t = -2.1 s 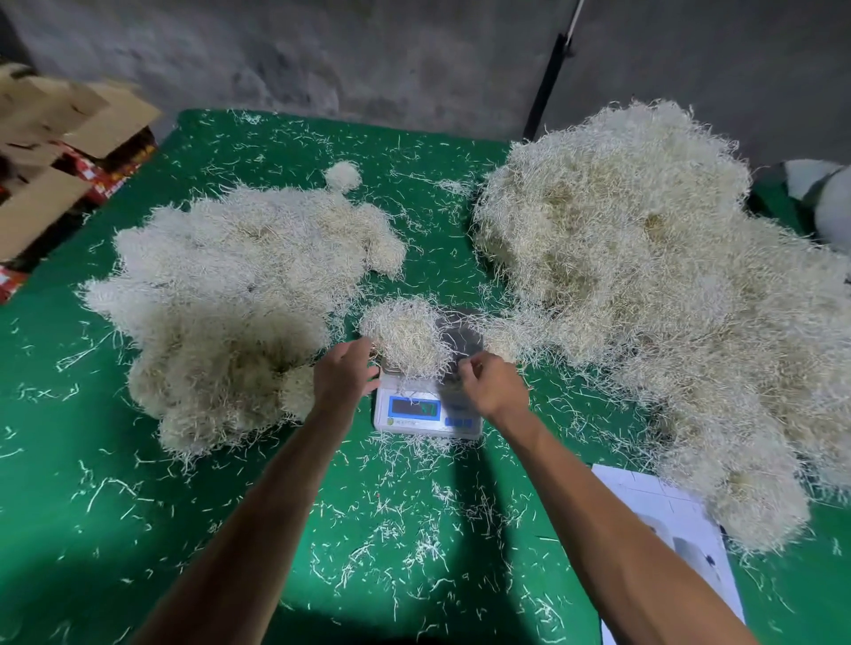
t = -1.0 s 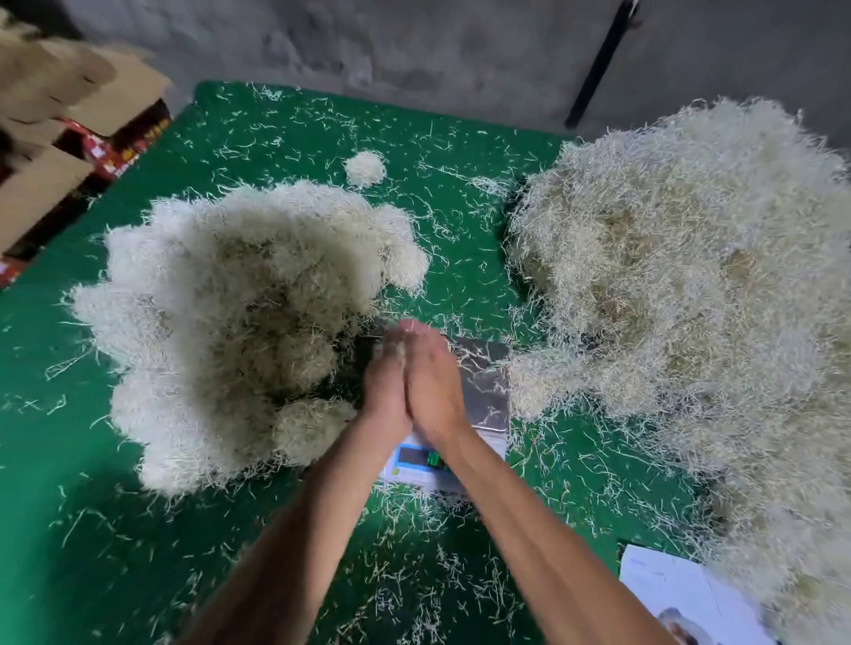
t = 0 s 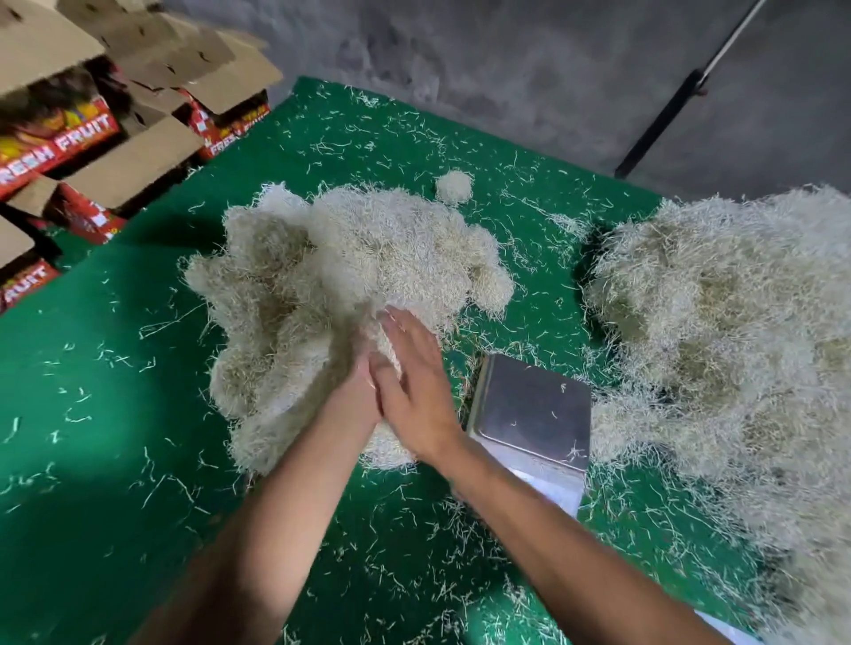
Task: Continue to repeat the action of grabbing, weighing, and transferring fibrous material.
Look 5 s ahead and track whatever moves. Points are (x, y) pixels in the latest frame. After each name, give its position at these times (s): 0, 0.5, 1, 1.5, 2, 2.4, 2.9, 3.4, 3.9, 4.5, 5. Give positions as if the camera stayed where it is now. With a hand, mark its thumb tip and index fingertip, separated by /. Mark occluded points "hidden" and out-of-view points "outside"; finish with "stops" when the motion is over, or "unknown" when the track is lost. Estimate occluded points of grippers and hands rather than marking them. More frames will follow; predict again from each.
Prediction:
clump of pale shredded fiber: (383, 346) (508, 388) (538, 408) (498, 392) hidden hidden hidden hidden hidden hidden hidden
clump of pale shredded fiber: (622, 427) (622, 427) (622, 427) (622, 427) (622, 427) (614, 424) (651, 501) (672, 482) (636, 438) (558, 406) (532, 372)
left hand: (411, 344)/(396, 333) (420, 400)/(452, 412) (438, 439)/(466, 444) (429, 457)/(447, 457) (493, 474)/(506, 478) (566, 482)/(583, 490) (644, 510)/(619, 498) (641, 467)/(676, 475) (609, 471)/(641, 461) (539, 391)/(555, 401) unknown
right hand: (386, 348)/(384, 312) (525, 363)/(528, 376) (591, 378)/(590, 370) (594, 387)/(546, 391) (633, 432)/(610, 432) (593, 428)/(610, 418) (665, 503)/(643, 490) (698, 492)/(678, 496) (660, 432)/(665, 391) (566, 408)/(570, 409) (529, 370)/(547, 355)

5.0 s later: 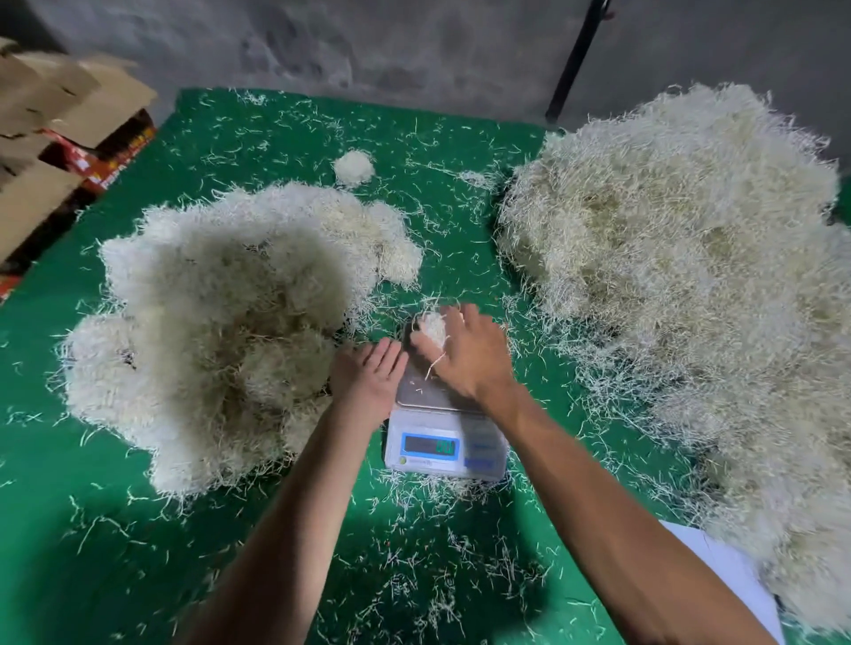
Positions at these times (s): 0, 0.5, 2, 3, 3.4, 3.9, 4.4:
clump of pale shredded fiber: (432, 332) (453, 358) hidden hidden hidden hidden hidden
right hand: (417, 331)/(446, 313) (552, 394)/(533, 388) (494, 350)/(442, 342) (537, 325)/(527, 316) (564, 363)/(552, 358) (556, 378)/(551, 378) (578, 349)/(576, 341)

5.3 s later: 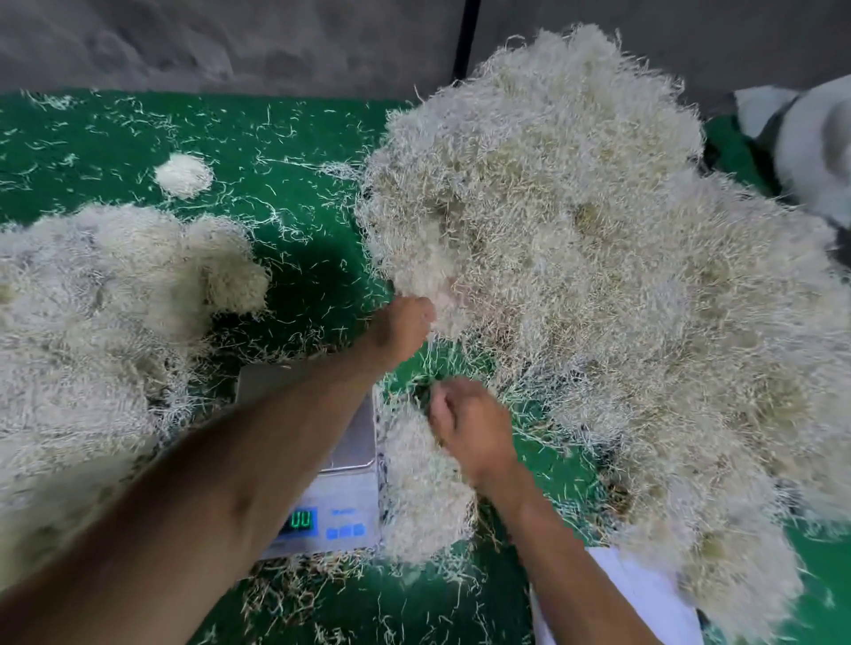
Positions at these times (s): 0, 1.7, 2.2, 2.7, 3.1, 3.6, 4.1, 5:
clump of pale shredded fiber: (423, 485) (462, 516) (340, 442) (349, 394) (375, 432) (300, 368) (274, 315) (239, 160)
left hand: (417, 323)/(426, 321) (461, 444)/(444, 441) (305, 407)/(276, 364) (312, 343)/(309, 338) (355, 345)/(359, 349) (319, 366)/(248, 317) (197, 267)/(220, 283) (139, 105)/(261, 184)
right hand: (443, 381)/(443, 411) (507, 416)/(523, 421) (502, 423)/(513, 437) (406, 419)/(409, 404) (405, 398)/(415, 355) (478, 456)/(488, 452) (445, 446)/(458, 441) (331, 354)/(351, 287)

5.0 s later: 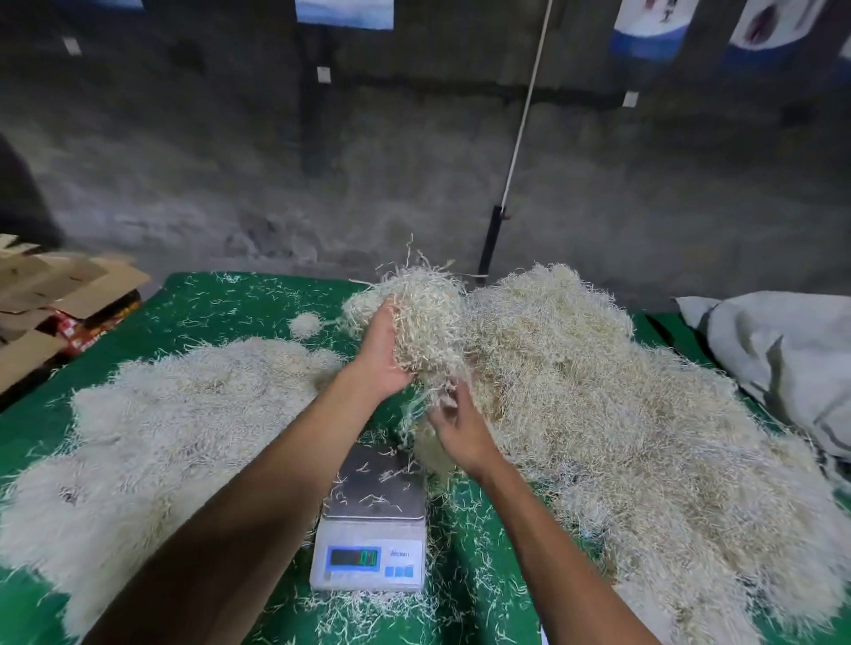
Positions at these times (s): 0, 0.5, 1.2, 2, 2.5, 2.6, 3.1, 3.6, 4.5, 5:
clump of pale shredded fiber: (419, 319) (351, 364) (378, 460) (374, 465) (374, 465) (374, 465) (374, 465) (367, 467) (347, 447) (386, 461)
left hand: (395, 302)/(412, 328) (354, 378)/(321, 365) (354, 454)/(347, 455) (291, 508)/(302, 519) outside/(302, 613) outside/(302, 615) outside/(304, 628) (322, 517)/(315, 501) (320, 413)/(329, 412) (237, 374)/(233, 374)
right hand: (429, 405)/(438, 376) (510, 415)/(514, 421) (423, 464)/(432, 448) (431, 552)/(435, 546) outside/(419, 622) outside/(418, 625) outside/(418, 644) (387, 499)/(395, 486) (358, 438)/(363, 429) (394, 421)/(397, 413)

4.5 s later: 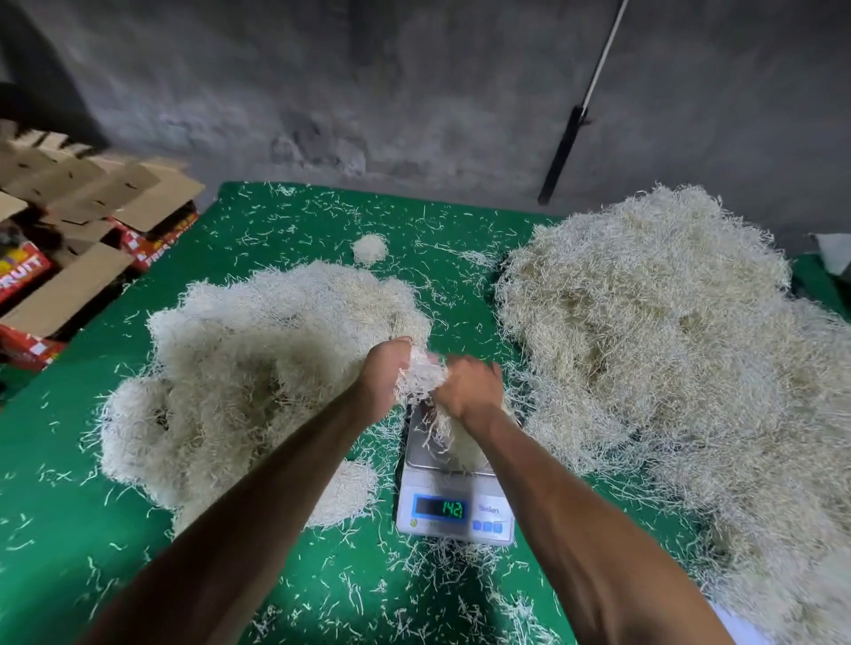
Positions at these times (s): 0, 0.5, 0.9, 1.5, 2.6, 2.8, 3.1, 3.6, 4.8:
clump of pale shredded fiber: (436, 399) (473, 413) (464, 430) (462, 420) (462, 420) (462, 420) (462, 420) (449, 419) (474, 419)
left hand: (414, 365)/(423, 364) (324, 318)/(321, 320) (272, 297)/(263, 306) (471, 315)/(455, 307) (426, 385)/(422, 383) (406, 407)/(404, 403) (396, 416)/(398, 410) (428, 407)/(436, 355) (440, 304)/(436, 296)
right hand: (446, 388)/(449, 378) (485, 372)/(487, 363) (457, 414)/(480, 383) (473, 311)/(467, 323) (524, 407)/(530, 395) (511, 423)/(513, 424) (502, 430)/(502, 431) (453, 410)/(465, 385) (446, 319)/(463, 280)

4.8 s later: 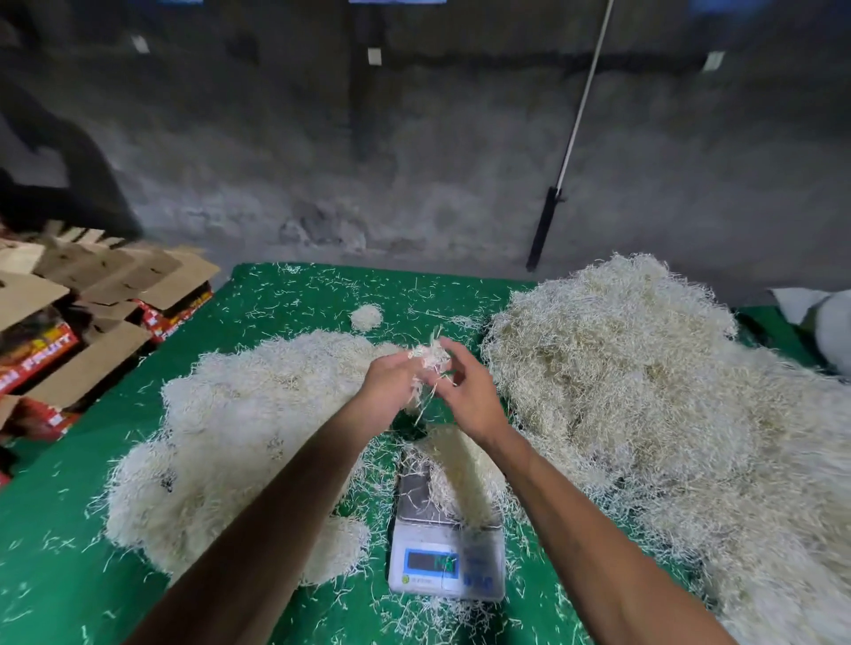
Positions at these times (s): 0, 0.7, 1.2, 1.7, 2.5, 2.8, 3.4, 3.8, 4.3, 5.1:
clump of pale shredded fiber: (460, 472) (460, 472) (460, 472) (460, 472) (400, 443) (382, 435) (305, 471) (348, 423) (356, 439) (390, 457)
left hand: (420, 360)/(418, 354) (427, 367)/(449, 381) (416, 401)/(437, 414) (412, 428)/(418, 430) (388, 403)/(417, 416) (379, 446)/(409, 449) (318, 417)/(340, 423) (324, 456)/(310, 431) (354, 452)/(370, 446) (372, 460)/(408, 456)
right hand: (425, 372)/(439, 339) (541, 383)/(553, 346) (516, 435)/(515, 417) (486, 434)/(486, 433) (410, 436)/(405, 434) (362, 420)/(368, 415) (313, 430)/(294, 443) (313, 401)/(330, 403) (330, 431)/(336, 409) (360, 441)/(364, 431)

